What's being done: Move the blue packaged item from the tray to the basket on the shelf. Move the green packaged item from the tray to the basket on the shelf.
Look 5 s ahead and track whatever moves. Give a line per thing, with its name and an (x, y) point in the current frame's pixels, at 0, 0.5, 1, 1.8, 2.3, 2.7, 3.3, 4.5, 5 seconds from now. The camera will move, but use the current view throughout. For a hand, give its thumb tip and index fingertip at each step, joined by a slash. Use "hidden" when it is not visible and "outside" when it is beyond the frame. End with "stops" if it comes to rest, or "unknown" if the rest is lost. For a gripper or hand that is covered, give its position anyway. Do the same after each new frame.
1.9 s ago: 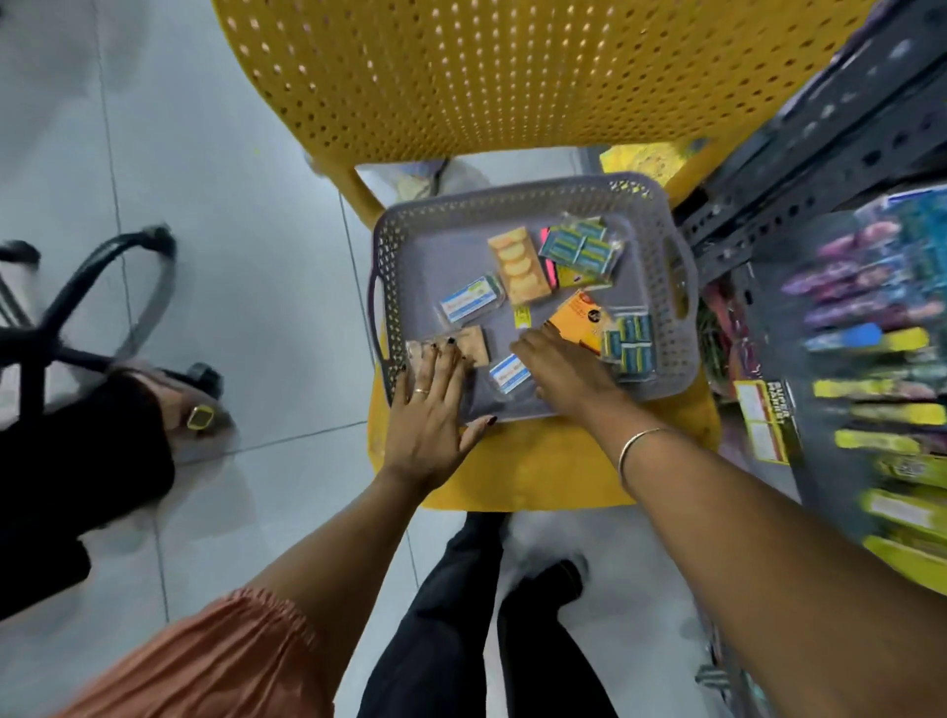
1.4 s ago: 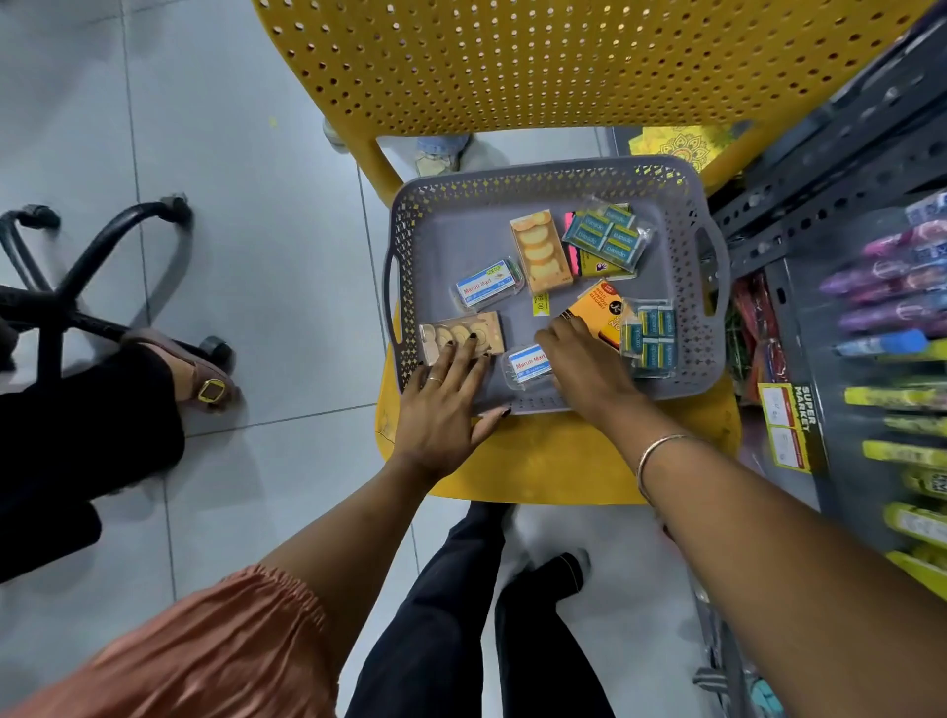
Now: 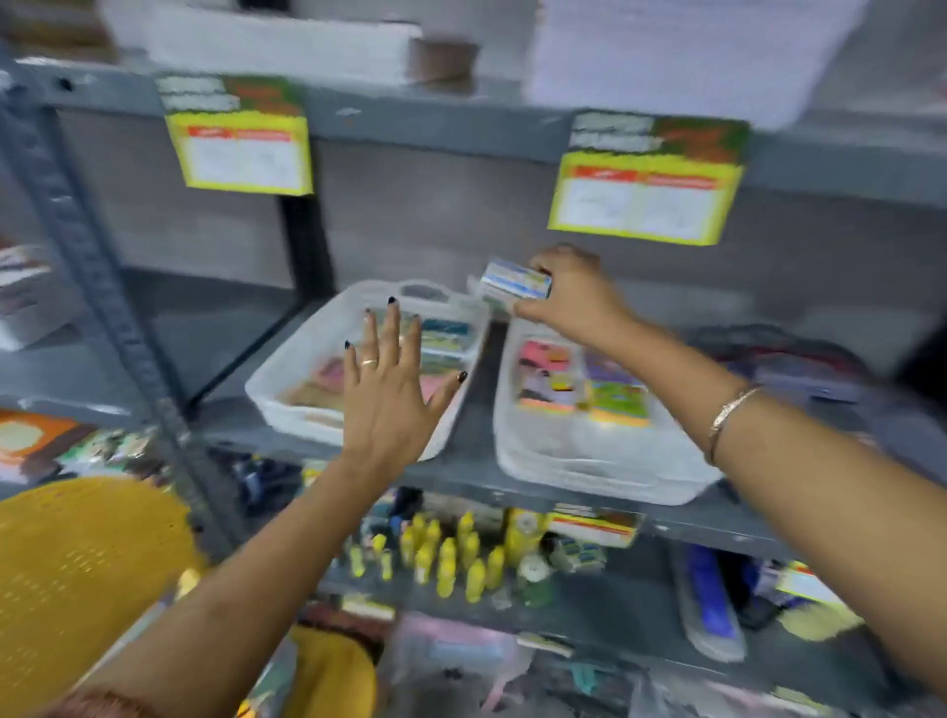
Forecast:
small clear box with blue label: (513, 281) (909, 391) (858, 467) (834, 478) (838, 477) (856, 478) hidden hidden hidden
green and blue striped pack: hidden hidden hidden hidden hidden hidden hidden (239, 684) (210, 680)
left hand: (459, 372)/(414, 323) (836, 438)/(774, 378) (843, 480)/(791, 427) (846, 490)/(794, 445) (857, 498)/(779, 469) (859, 464)/(811, 419) (343, 487)/(303, 463) outside outside
right hand: (512, 306)/(528, 287) (888, 417)/(886, 399) (841, 490)/(825, 463) (818, 494)/(794, 463) (815, 497)/(797, 468) (829, 461)/(802, 426) (387, 383)/(374, 377) (254, 715)/(251, 661) (233, 701)/(223, 646)

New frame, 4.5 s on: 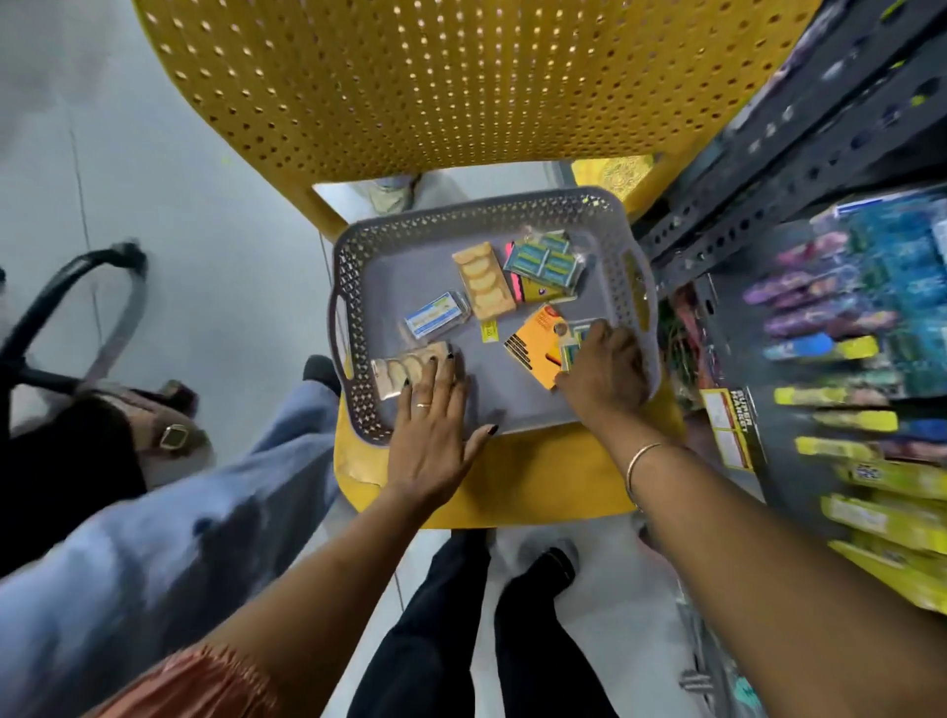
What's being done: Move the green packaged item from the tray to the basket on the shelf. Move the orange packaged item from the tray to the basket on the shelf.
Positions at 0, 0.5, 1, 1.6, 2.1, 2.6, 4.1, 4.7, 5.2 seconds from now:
green and blue striped pack: (580, 342) (575, 315) outside hidden hidden hidden hidden hidden hidden
orange sticky note pack: (540, 343) (540, 343) (540, 343) (540, 343) (540, 343) (540, 343) (540, 343) (536, 337) (735, 112)
left hand: (494, 413)/(459, 375) (493, 411)/(456, 366) (766, 142)/(645, 56) unknown
right hand: (561, 376)/(600, 329) (568, 355)/(607, 294) outside unknown

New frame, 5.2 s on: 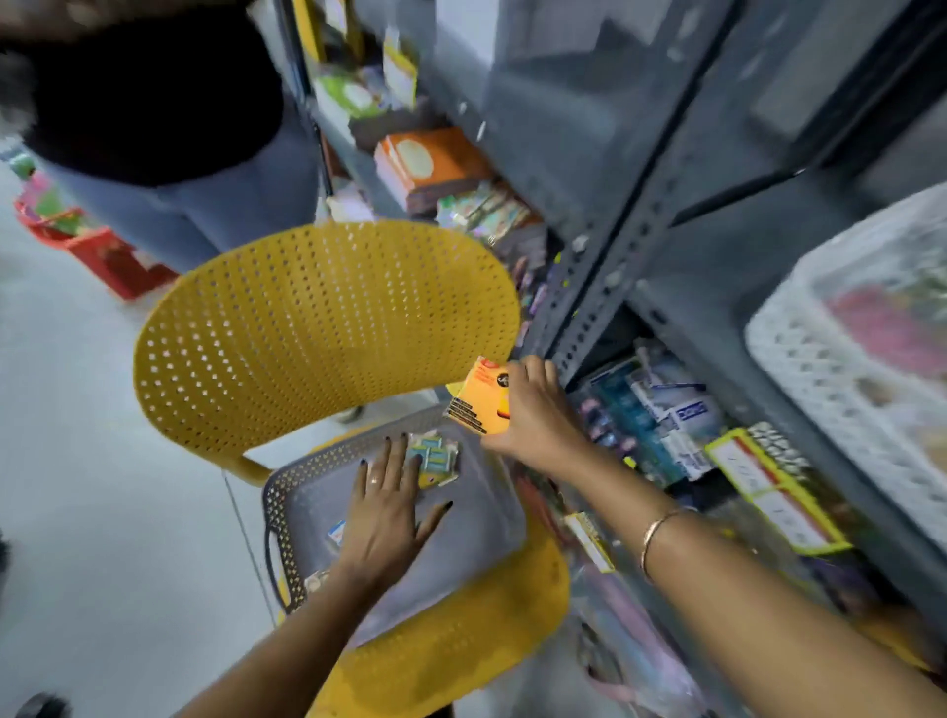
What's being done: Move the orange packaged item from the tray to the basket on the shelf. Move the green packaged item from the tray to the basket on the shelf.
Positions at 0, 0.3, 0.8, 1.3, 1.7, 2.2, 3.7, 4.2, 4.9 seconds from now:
orange sticky note pack: (484, 397) (749, 215) outside outside outside outside hidden hidden hidden
left hand: (454, 481)/(416, 458) (608, 380)/(545, 304) outside outside outside outside (395, 589)/(379, 597) (397, 603)/(378, 586) (395, 600)/(377, 588)
right hand: (480, 431)/(509, 366) (721, 296)/(782, 193) outside outside outside outside (450, 504)/(445, 474) (439, 484)/(438, 435) (438, 481)/(453, 439)

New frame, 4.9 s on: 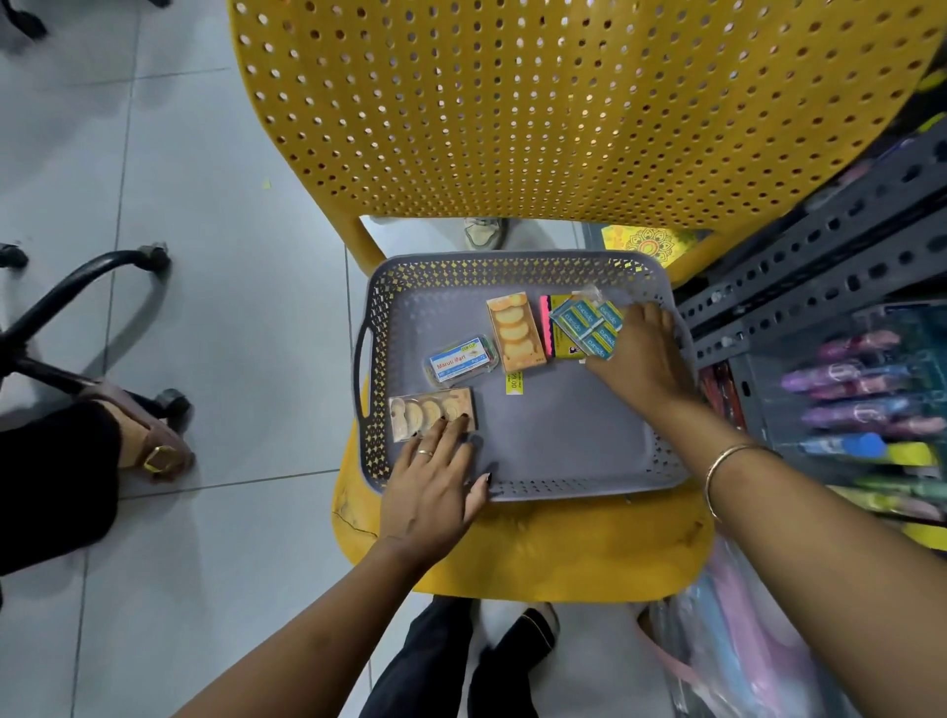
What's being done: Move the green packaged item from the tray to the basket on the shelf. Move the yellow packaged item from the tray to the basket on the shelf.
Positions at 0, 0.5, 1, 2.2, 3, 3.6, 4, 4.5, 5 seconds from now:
green and blue striped pack: (589, 326) (784, 129) hidden hidden hidden hidden hidden hidden hidden
yellow pack with pink edge: (565, 332) (565, 332) (565, 332) (565, 332) (565, 332) (565, 332) (565, 332) (572, 312) (589, 319)
left hand: (484, 471)/(465, 446) (582, 352)/(524, 323) unknown
right hand: (584, 356)/(626, 310) (798, 191)/(910, 90) unknown

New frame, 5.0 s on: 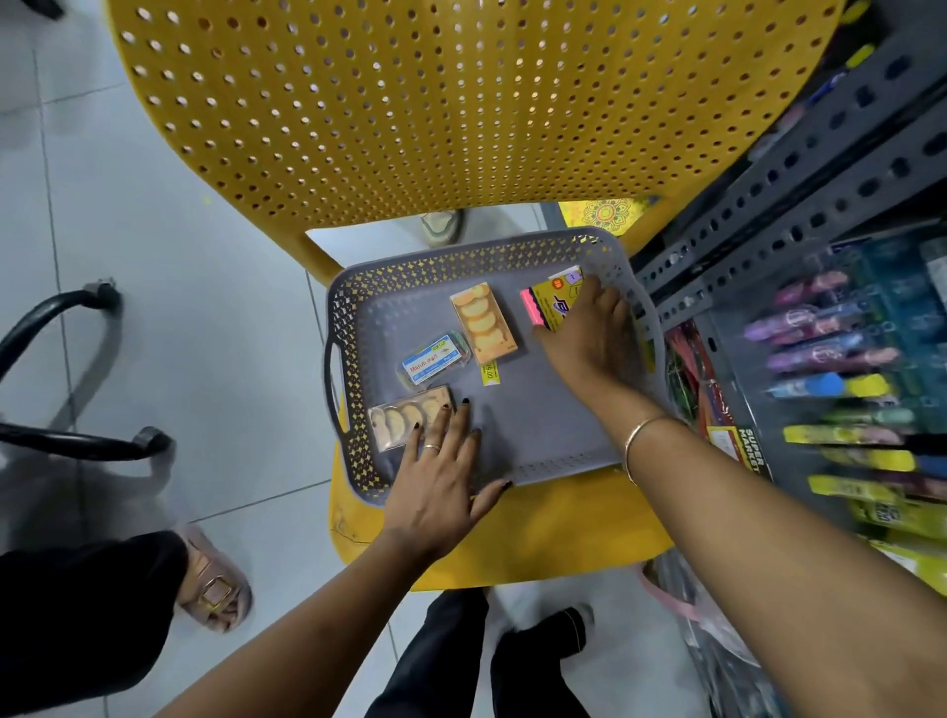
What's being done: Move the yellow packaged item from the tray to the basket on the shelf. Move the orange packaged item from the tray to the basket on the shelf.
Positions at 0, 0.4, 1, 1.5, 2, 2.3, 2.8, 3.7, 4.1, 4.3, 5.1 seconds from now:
yellow pack with pink edge: (555, 299) (705, 165) hidden hidden hidden hidden hidden hidden hidden hidden hidden
left hand: (507, 471)/(473, 433) (573, 451)/(522, 391) unknown
right hand: (538, 325)/(590, 277) (671, 218)/(825, 68) unknown

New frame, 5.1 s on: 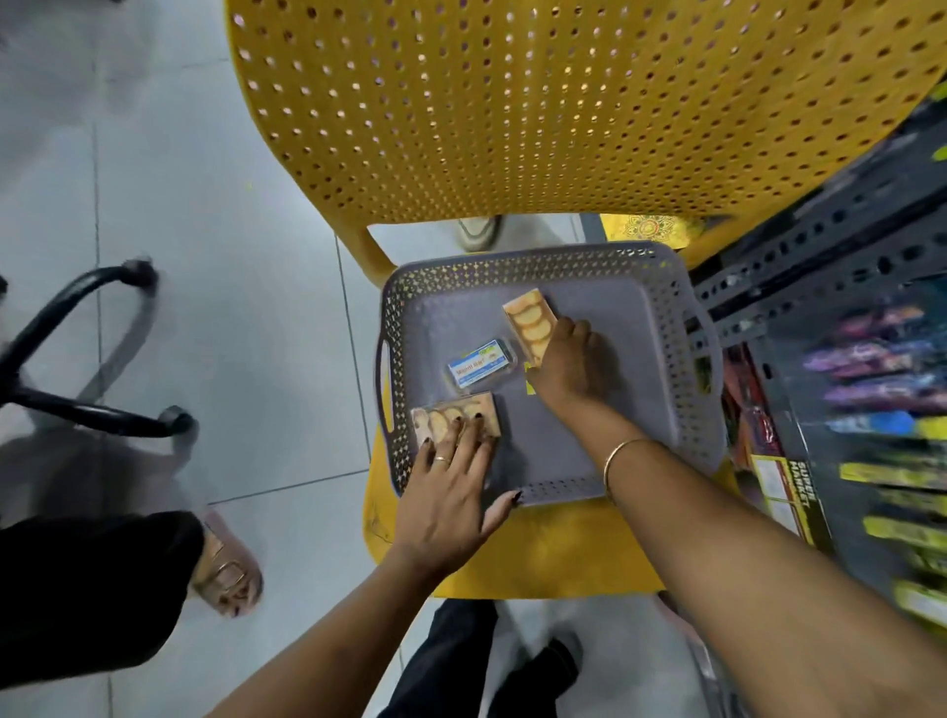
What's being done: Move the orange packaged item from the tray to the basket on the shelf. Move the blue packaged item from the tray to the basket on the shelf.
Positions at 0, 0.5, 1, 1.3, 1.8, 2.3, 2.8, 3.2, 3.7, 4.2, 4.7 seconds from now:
pale orange pack with oval pieces: (533, 324) (580, 338) outside hidden hidden hidden hidden hidden hidden hidden hidden
left hand: (515, 472)/(480, 449) (517, 474)/(479, 450) outside/(757, 311) unknown
right hand: (528, 365)/(562, 330) (576, 376)/(613, 342) outside unknown

